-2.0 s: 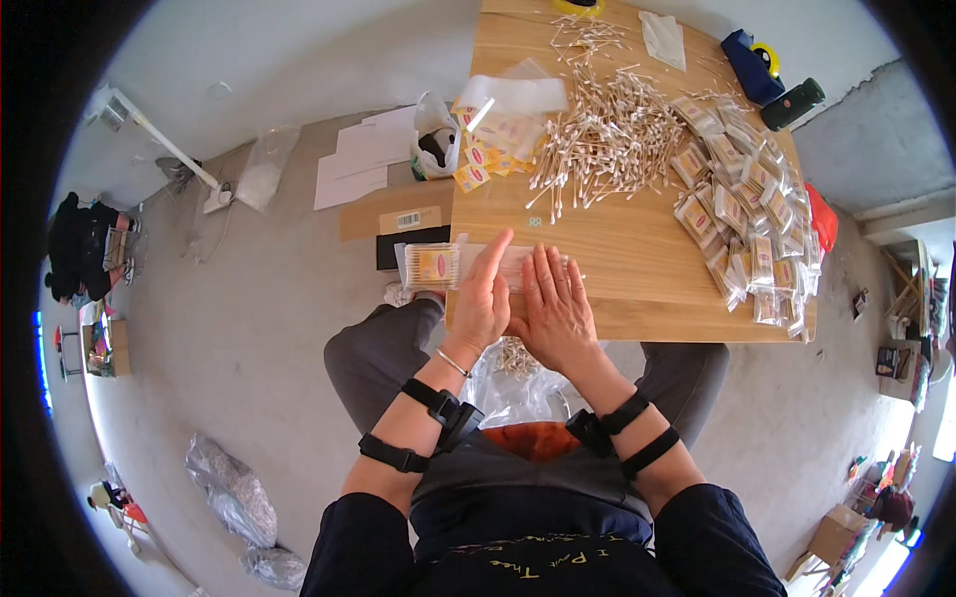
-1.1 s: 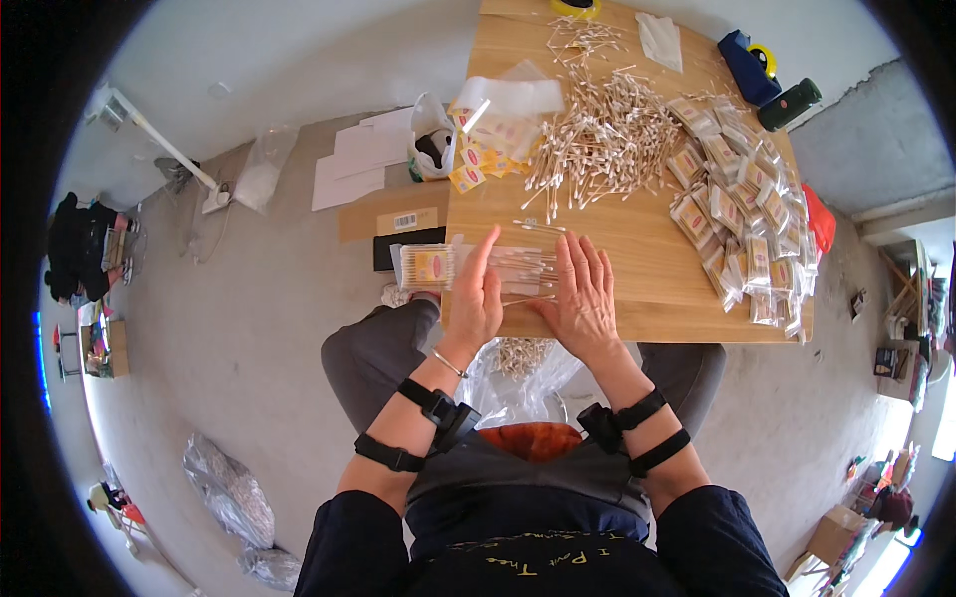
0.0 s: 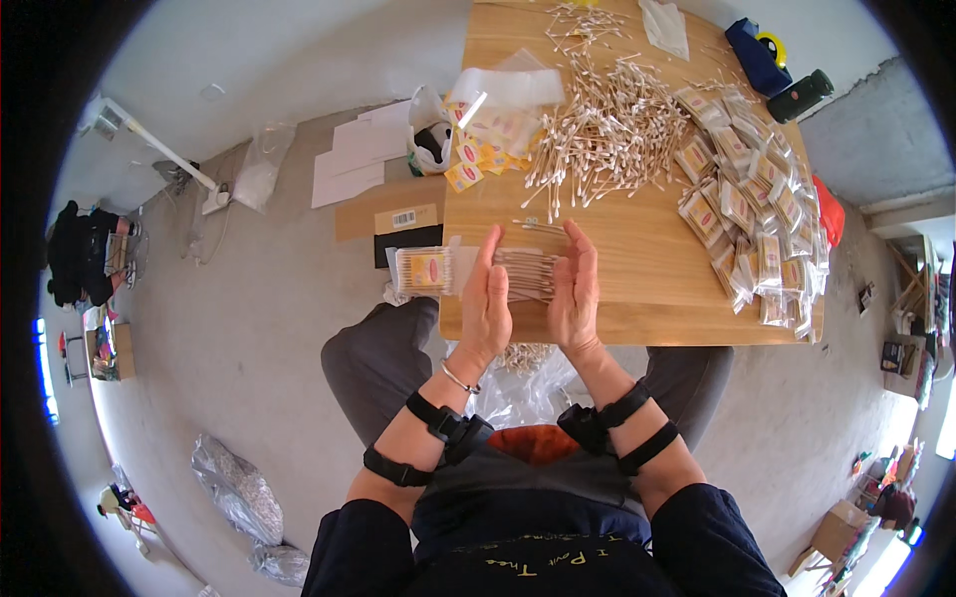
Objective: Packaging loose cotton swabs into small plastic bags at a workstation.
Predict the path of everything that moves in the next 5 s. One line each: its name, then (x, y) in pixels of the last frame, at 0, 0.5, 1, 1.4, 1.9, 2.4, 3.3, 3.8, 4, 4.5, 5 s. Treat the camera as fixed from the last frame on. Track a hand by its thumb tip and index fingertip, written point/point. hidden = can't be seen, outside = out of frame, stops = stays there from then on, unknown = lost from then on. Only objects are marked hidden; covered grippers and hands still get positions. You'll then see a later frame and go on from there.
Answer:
left hand: (500, 266)/(494, 229) (475, 262)/(474, 224) (448, 253)/(475, 224) (488, 265)/(496, 227) unknown
right hand: (563, 260)/(572, 225) (555, 256)/(541, 246) (562, 249)/(553, 231) (571, 247)/(567, 220) (550, 305)/(552, 295) (552, 295)/(549, 284) (547, 282)/(546, 275) (544, 275)/(545, 268) (557, 268)/(559, 264) (545, 258)/(545, 253) (562, 247)/(566, 247)

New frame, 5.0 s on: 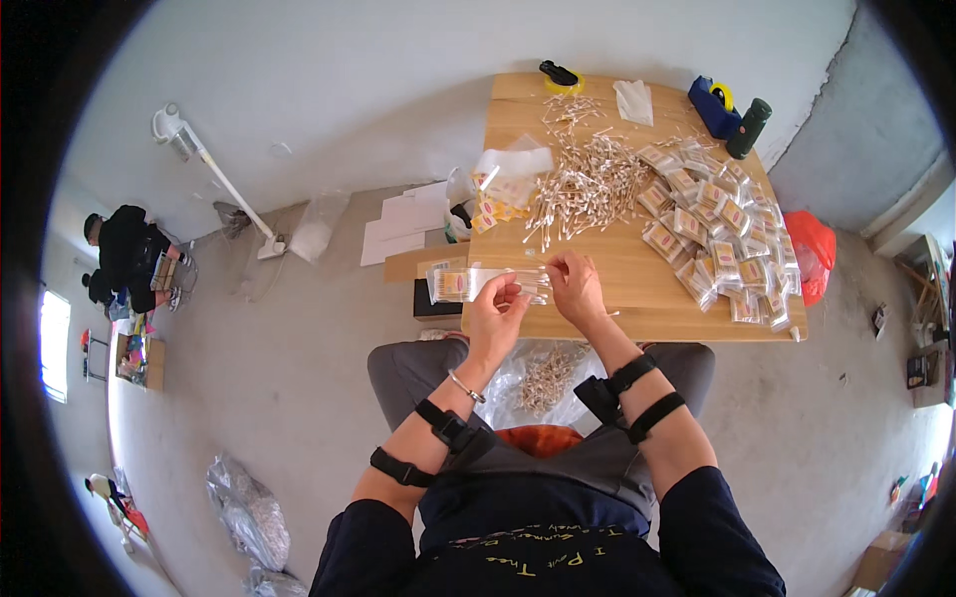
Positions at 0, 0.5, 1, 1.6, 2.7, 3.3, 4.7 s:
single cotton swab: (529, 272) (544, 291) (568, 298) (558, 316) (559, 317) (543, 340) (542, 320)
left hand: (526, 294)/(515, 274) (541, 276)/(541, 275) (564, 275)/(567, 277) (551, 293)/(560, 298) (561, 318)/(567, 316) (535, 333)/(542, 333) (538, 329)/(546, 322)
right hand: (550, 268)/(553, 268) (553, 292)/(556, 286) (577, 307)/(586, 304) (561, 321)/(565, 319) (563, 335)/(563, 341) (545, 348)/(542, 356) (549, 328)/(540, 344)

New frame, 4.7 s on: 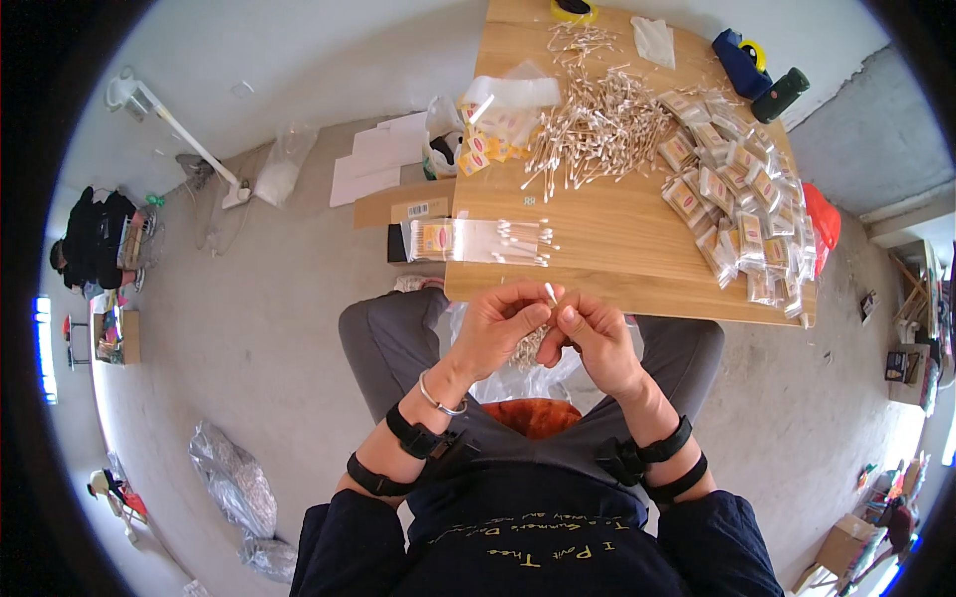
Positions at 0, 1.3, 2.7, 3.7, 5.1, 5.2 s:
single cotton swab: (551, 296) (595, 326) (578, 339) hidden hidden hidden
left hand: (546, 307)/(556, 297) (583, 328)/(587, 326) (581, 349)/(588, 340) (492, 259)/(470, 218) (486, 224)/(486, 200) (481, 223)/(486, 201)
right hand: (561, 307)/(547, 324) (606, 343)/(585, 357) (599, 346)/(572, 373) (533, 274)/(543, 236) (554, 229)/(559, 206) (552, 224)/(552, 204)

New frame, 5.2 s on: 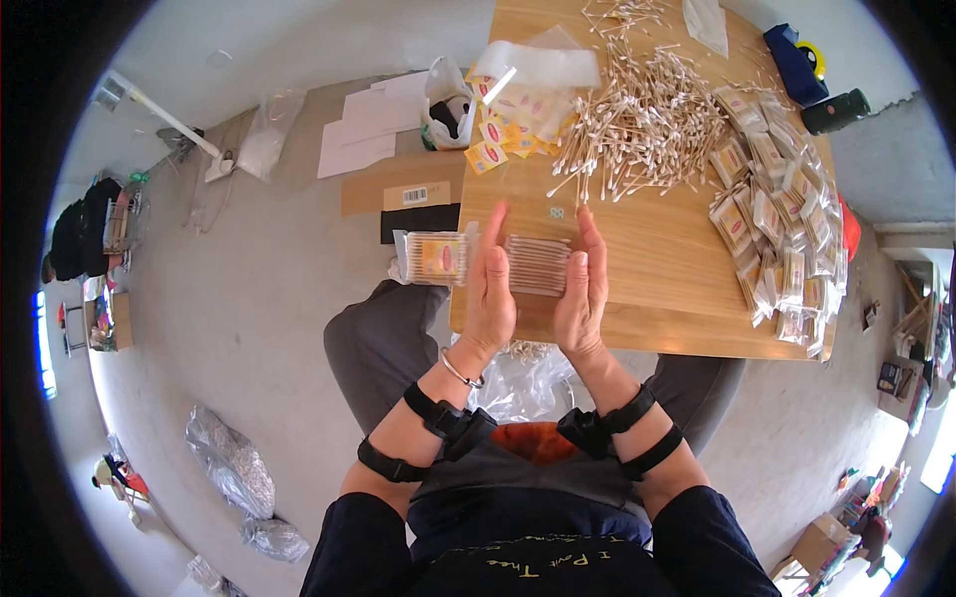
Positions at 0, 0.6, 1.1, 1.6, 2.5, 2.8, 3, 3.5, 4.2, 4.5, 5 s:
bunch of cotton swabs: (538, 266) (521, 266) (533, 266) (523, 265) (522, 259) (515, 260) (522, 264) (534, 265) (528, 259) stops
left hand: (495, 246)/(499, 206) (490, 243)/(502, 206) (485, 246)/(502, 210) (487, 249)/(500, 208) (440, 233)/(480, 204) (473, 241)/(486, 200) (478, 245)/(492, 206) (482, 245)/(499, 208) (515, 296)/(512, 263) (534, 322)/(524, 284) (545, 326)/(526, 281)
right hand: (583, 247)/(581, 214) (544, 245)/(540, 221) (597, 237)/(578, 210) (505, 310)/(544, 254) (518, 300)/(546, 238) (519, 286)/(532, 220) (530, 274)/(539, 219) (597, 242)/(594, 204) (509, 305)/(550, 232) (513, 310)/(549, 233) (517, 306)/(550, 233)

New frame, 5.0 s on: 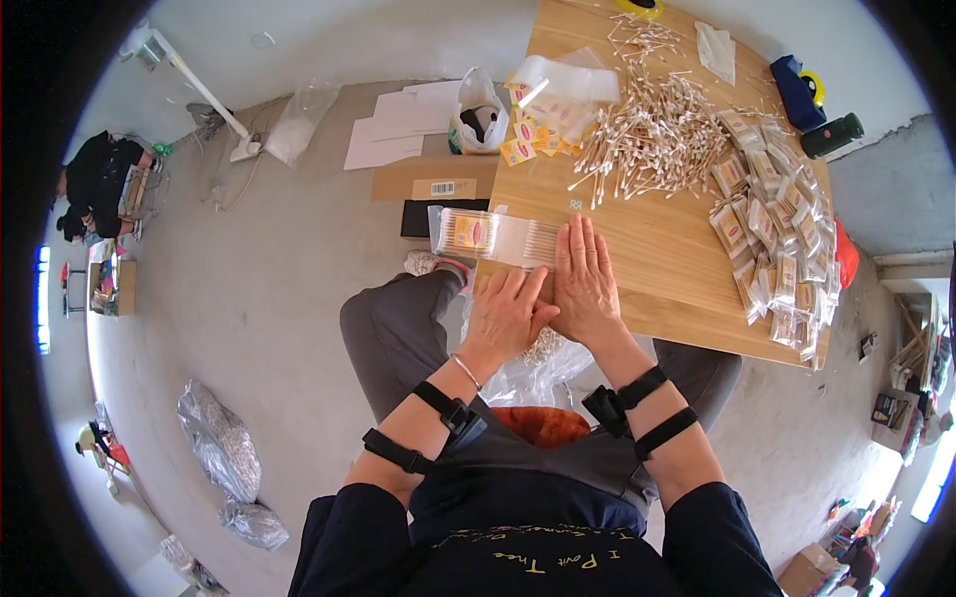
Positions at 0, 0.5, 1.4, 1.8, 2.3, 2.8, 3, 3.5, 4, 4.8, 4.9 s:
left hand: (557, 309)/(544, 266) (560, 301)/(543, 255) (566, 281)/(545, 242) (565, 277)/(546, 239) (563, 269)/(545, 232) (536, 266)/(542, 226) (536, 263)/(541, 227) (532, 241)/(523, 205) (510, 232)/(519, 205) (529, 248)/(523, 204) (526, 238)/(517, 198)
right hand: (533, 291)/(568, 226) (537, 288)/(568, 225) (542, 278)/(566, 226) (543, 279)/(565, 227) (538, 278)/(564, 225) (527, 289)/(563, 226) (528, 292)/(561, 229) (522, 291)/(556, 238) (513, 285)/(553, 238) stops

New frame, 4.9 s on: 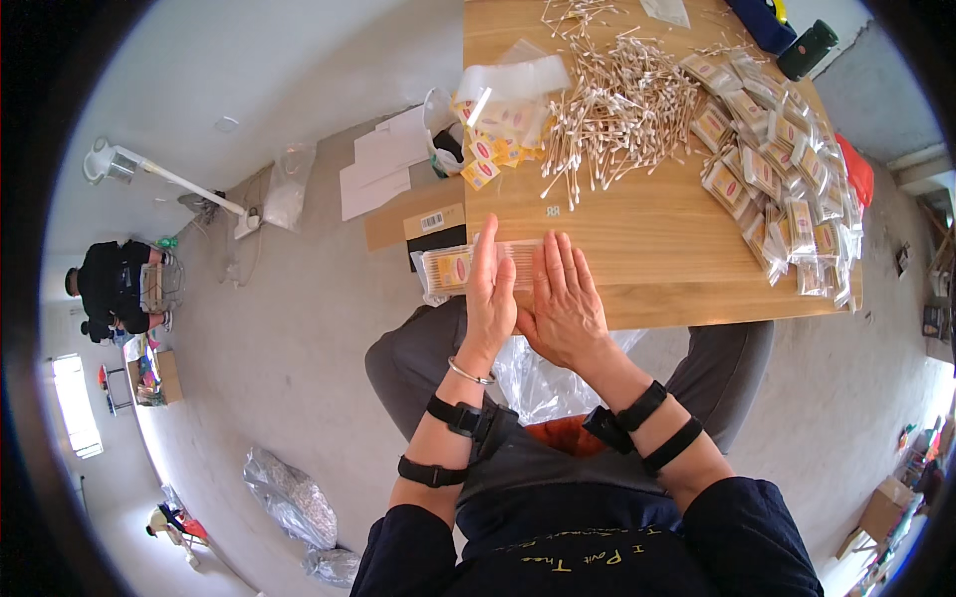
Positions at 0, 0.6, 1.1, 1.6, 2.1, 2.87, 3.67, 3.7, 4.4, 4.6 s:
bunch of cotton swabs: (520, 264) (515, 266) (511, 267) (511, 267) (502, 267) (494, 268) (474, 267) (476, 266) (470, 268) (460, 264)
left hand: (511, 260)/(493, 220) (481, 252)/(491, 218) (487, 256)/(496, 224) (494, 255)/(499, 223) (442, 254)/(424, 225) (417, 250)/(424, 224) (446, 275)/(457, 270) (454, 279)/(468, 277) (454, 245)/(459, 255) (474, 248)/(478, 251)
right hand: (519, 305)/(544, 249) (506, 300)/(534, 245) (508, 303)/(533, 249) (509, 300)/(534, 248) (503, 303)/(529, 245) (493, 287)/(520, 230) (494, 251)/(499, 210) (495, 250)/(499, 210) (485, 251)/(486, 213) (477, 252)/(481, 216)

